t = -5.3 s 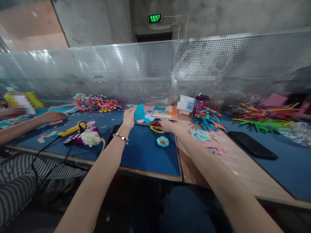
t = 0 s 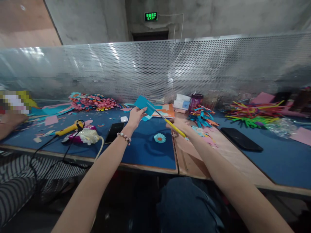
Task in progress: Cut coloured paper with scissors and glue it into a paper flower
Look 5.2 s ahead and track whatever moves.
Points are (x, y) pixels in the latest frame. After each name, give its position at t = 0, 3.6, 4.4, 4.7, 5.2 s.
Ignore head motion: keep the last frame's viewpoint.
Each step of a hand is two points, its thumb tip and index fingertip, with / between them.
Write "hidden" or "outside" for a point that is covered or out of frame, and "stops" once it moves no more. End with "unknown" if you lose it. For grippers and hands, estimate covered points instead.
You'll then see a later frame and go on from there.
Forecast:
yellow-handled scissors: (168, 121) (189, 113) (182, 112) (171, 117) (175, 122)
large blue paper sheet: (143, 104) (160, 105) (154, 127) stops
left hand: (147, 107)/(144, 109) (157, 102)/(156, 105) (153, 127)/(153, 118) stops
right hand: (166, 126)/(168, 128) (187, 117)/(186, 116) (179, 114)/(177, 115) (171, 120)/(173, 122) (178, 126)/(180, 125)

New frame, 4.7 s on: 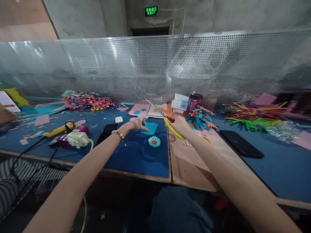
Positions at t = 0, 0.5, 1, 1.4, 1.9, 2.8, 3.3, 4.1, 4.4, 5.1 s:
yellow-handled scissors: (166, 119) (171, 125) (174, 122) (174, 122) (174, 123) (174, 122) (174, 122) (175, 118) (176, 117) (170, 126)
large blue paper sheet: (149, 128) (148, 127) (142, 131) (136, 134) (137, 131) (138, 133) (140, 133) (142, 124) (140, 118) (142, 117)
right hand: (166, 122)/(168, 125) (174, 129)/(176, 128) (177, 125)/(179, 121) (178, 125)/(181, 123) (178, 127)/(179, 126) (178, 127)/(179, 126) (178, 127)/(179, 126) (176, 122)/(180, 119) (173, 122)/(177, 119) (167, 128)/(171, 127)

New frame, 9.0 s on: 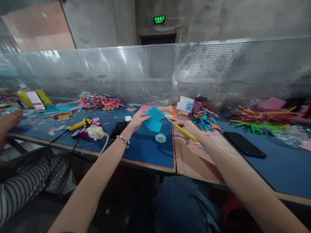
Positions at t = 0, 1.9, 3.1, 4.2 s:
right hand: (175, 128)/(177, 131) (169, 130)/(175, 130) (170, 128)/(176, 130) (177, 126)/(177, 128)

